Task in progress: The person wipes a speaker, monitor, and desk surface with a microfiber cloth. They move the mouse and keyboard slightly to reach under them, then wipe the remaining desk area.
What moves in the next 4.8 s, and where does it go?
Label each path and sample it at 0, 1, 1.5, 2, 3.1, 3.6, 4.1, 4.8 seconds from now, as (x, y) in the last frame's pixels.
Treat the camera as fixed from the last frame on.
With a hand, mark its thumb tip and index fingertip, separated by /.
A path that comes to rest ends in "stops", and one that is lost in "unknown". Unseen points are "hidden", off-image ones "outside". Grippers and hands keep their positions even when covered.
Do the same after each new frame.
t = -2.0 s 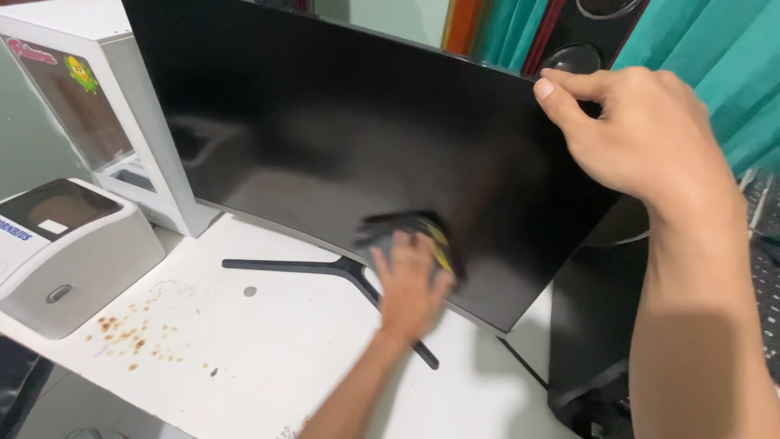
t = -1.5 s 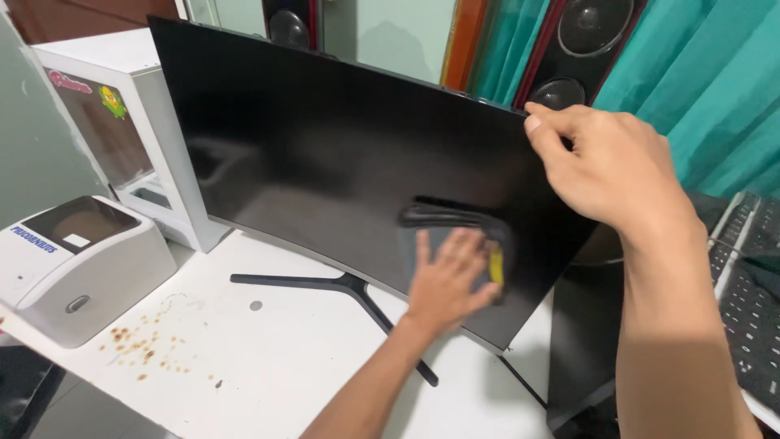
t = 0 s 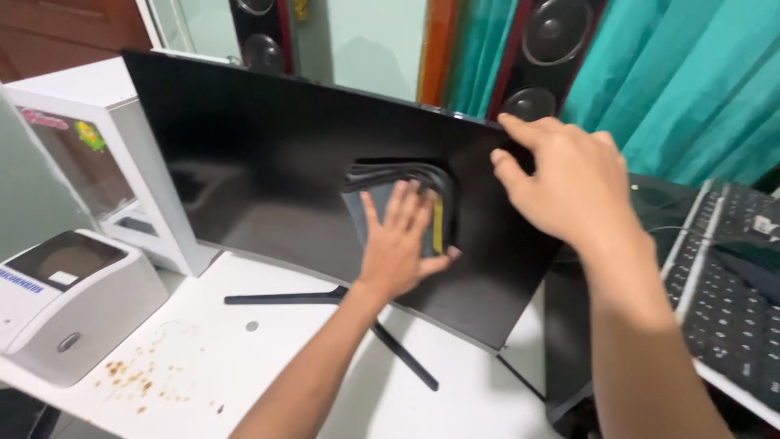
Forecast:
gray and yellow microfiber cloth: (397, 213) (366, 393) (413, 423) outside (354, 390) (279, 363) (281, 350) (122, 296)
left hand: (455, 254)/(427, 190) (351, 364)/(345, 352) (412, 397)/(424, 380) (473, 407)/(481, 379) (218, 413)/(228, 387) (243, 317)/(247, 301) (233, 294)/(223, 299) (67, 258)/(58, 261)
right hand: (499, 157)/(505, 118) (381, 388)/(376, 374) (451, 421)/(458, 408) outside/(495, 426) (316, 411)/(341, 370) (249, 384)/(262, 354) (251, 363)/(265, 339) (124, 310)/(132, 277)

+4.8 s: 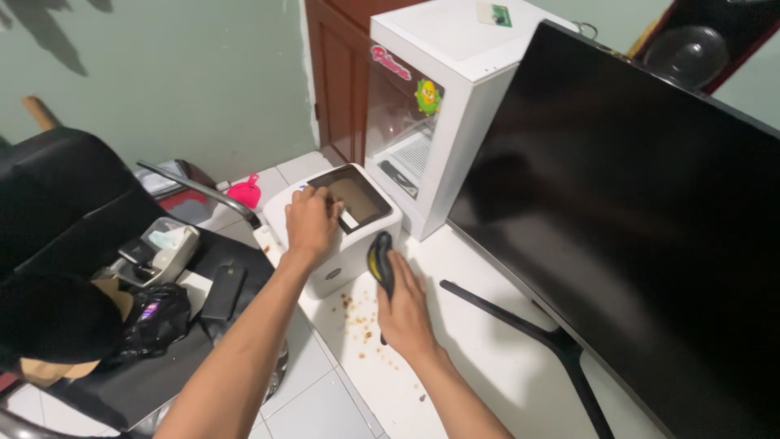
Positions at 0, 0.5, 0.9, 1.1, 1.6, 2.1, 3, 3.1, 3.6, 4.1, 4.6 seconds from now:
gray and yellow microfiber cloth: (383, 271) (398, 313) (366, 328) (368, 326) (396, 365) (433, 394) outside outside outside outside outside
left hand: (341, 203)/(331, 202) (335, 323)/(333, 311) (315, 354)/(310, 334) (308, 356)/(310, 341) (333, 367)/(336, 346) (341, 377)/(346, 349) (353, 416)/(355, 372) (356, 429)/(366, 388) outside/(384, 417) outside/(415, 415) outside/(413, 419)
right hand: (381, 288)/(395, 253) (377, 342)/(383, 296) (354, 354)/(345, 316) (394, 333)/(384, 325) (413, 380)/(413, 375) (413, 430)/(412, 380) outside outside outside outside outside

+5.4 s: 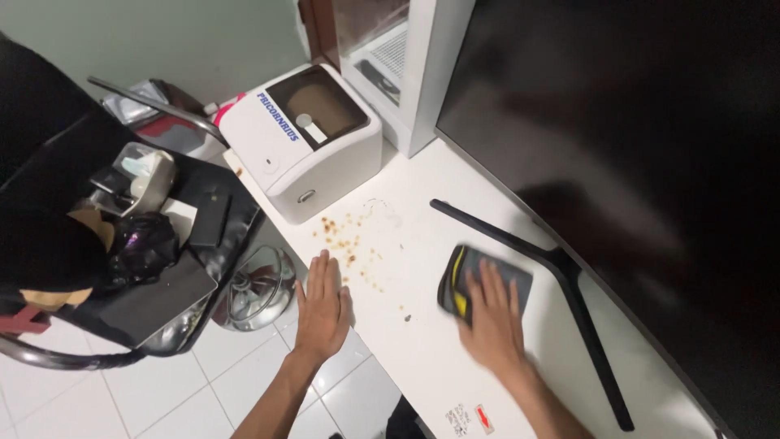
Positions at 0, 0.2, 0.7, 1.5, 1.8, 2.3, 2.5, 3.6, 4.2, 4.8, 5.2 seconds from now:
gray and yellow microfiber cloth: (485, 287) (434, 240) (391, 258) (497, 233) (508, 226) (502, 223) (496, 229) (494, 231) (497, 236) (411, 210) (441, 175)
left hand: (345, 292)/(330, 259) (355, 292)/(332, 259) (361, 290)/(338, 259) (455, 196)/(445, 188) (461, 205)/(441, 192) (462, 207)/(441, 192) (458, 211)/(441, 191) (459, 202)/(443, 175) (459, 195)/(445, 175) (418, 234)/(400, 221) (421, 276)/(402, 253)
right hand: (449, 317)/(456, 271) (404, 273)/(416, 230) (385, 283)/(377, 254) (496, 248)/(499, 218) (503, 236)/(508, 224) (500, 233)/(506, 217) (493, 244)/(502, 225) (507, 244)/(500, 222) (510, 249)/(505, 227) (427, 216)/(420, 200) (433, 192)/(436, 165)

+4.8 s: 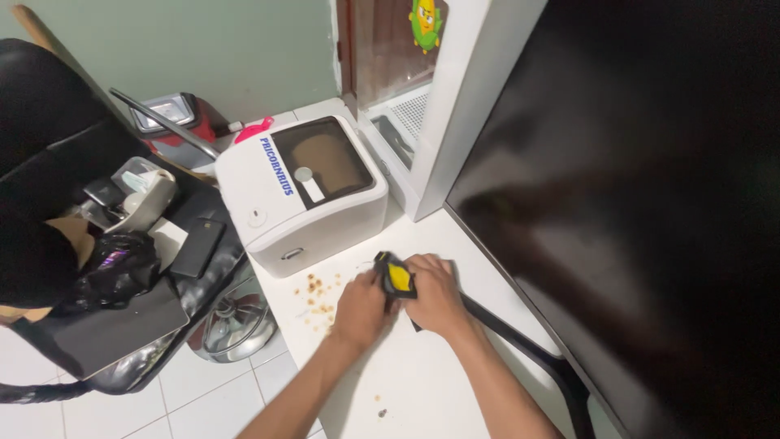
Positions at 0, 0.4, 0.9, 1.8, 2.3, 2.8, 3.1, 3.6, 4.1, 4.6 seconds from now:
gray and yellow microfiber cloth: (400, 278) (438, 243) (416, 255) (360, 306) (458, 368) (396, 356) (419, 334) outside (507, 378) (527, 393)
silver coin: hidden hidden (396, 362) hidden hidden hidden (344, 262) stops
left hand: (404, 305)/(387, 287) (398, 360)/(381, 328) (384, 381)/(386, 358) (354, 425)/(345, 424) (371, 336)/(370, 294) (330, 318)/(341, 266) (308, 336)/(311, 294) (269, 396)/(285, 352) (371, 418)/(385, 388) (402, 400)/(419, 381)
right hand: (416, 288)/(411, 268) (427, 260)/(434, 231) (410, 272)/(412, 242) (367, 306)/(372, 297) (425, 382)/(447, 340) (412, 381)/(384, 350) (393, 347)/(402, 307) outside/(358, 430) (476, 392)/(506, 360) (494, 396)/(527, 361)

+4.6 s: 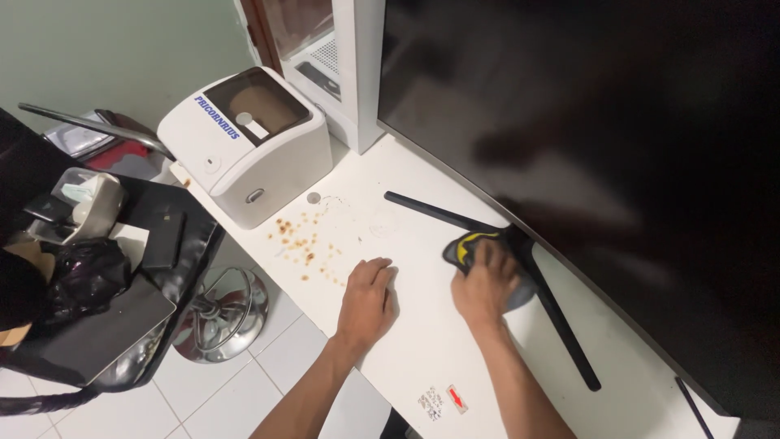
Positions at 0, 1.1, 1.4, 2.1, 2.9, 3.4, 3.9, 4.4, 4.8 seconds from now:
gray and yellow microfiber cloth: (487, 263) (474, 259) (499, 351) (464, 425) (579, 295) (559, 294) (651, 386) outside outside
left hand: (384, 290)/(394, 272) (391, 304)/(382, 274) (428, 339)/(422, 305) (429, 377)/(432, 362) (484, 375)/(482, 366) (505, 389)/(497, 374) (519, 399)/(514, 379) (512, 403)/(512, 385) (485, 417)/(496, 403)
right hand: (463, 275)/(482, 239) (447, 283)/(463, 241) (476, 379)/(491, 334) outside/(471, 416) (563, 300)/(581, 282) (565, 312)/(566, 281) (642, 396)/(629, 372) outside outside/(635, 434)

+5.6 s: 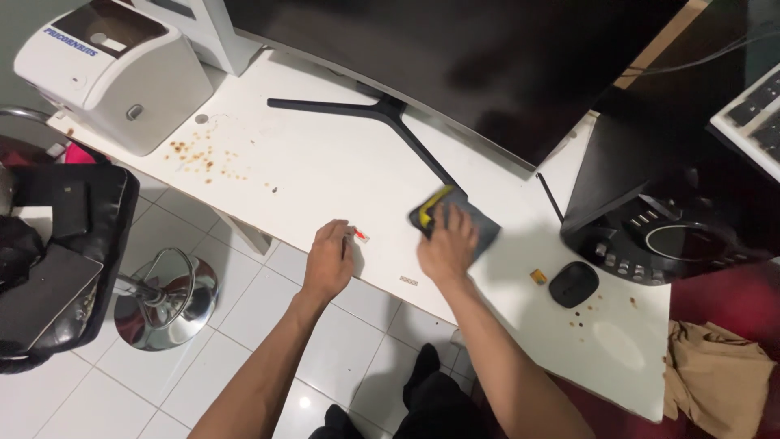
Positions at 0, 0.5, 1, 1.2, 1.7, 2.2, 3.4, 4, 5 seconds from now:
gray and yellow microfiber cloth: (453, 222) (461, 228) (478, 171) (493, 200) (495, 193) (547, 315) (564, 289) (585, 282) (540, 259)
small black wireless mouse: (573, 283) (573, 283) (573, 283) (573, 283) (573, 283) (573, 283) (540, 212) (501, 209) (489, 225)
left hand: (346, 247)/(352, 232) (358, 238)/(358, 230) (379, 229)/(379, 211) (387, 224)/(384, 210) (406, 234)/(403, 209) (467, 247)/(460, 221) (536, 229)/(514, 207) (505, 227)/(477, 215) (491, 246)/(463, 233)
right hand: (427, 237)/(446, 210) (445, 235)/(452, 226) (462, 172)/(471, 153) (477, 201)/(481, 187) (477, 195)/(485, 180) (572, 315)/(557, 309) (539, 301)/(552, 270) (549, 274)/(587, 256) (512, 272)/(532, 242)

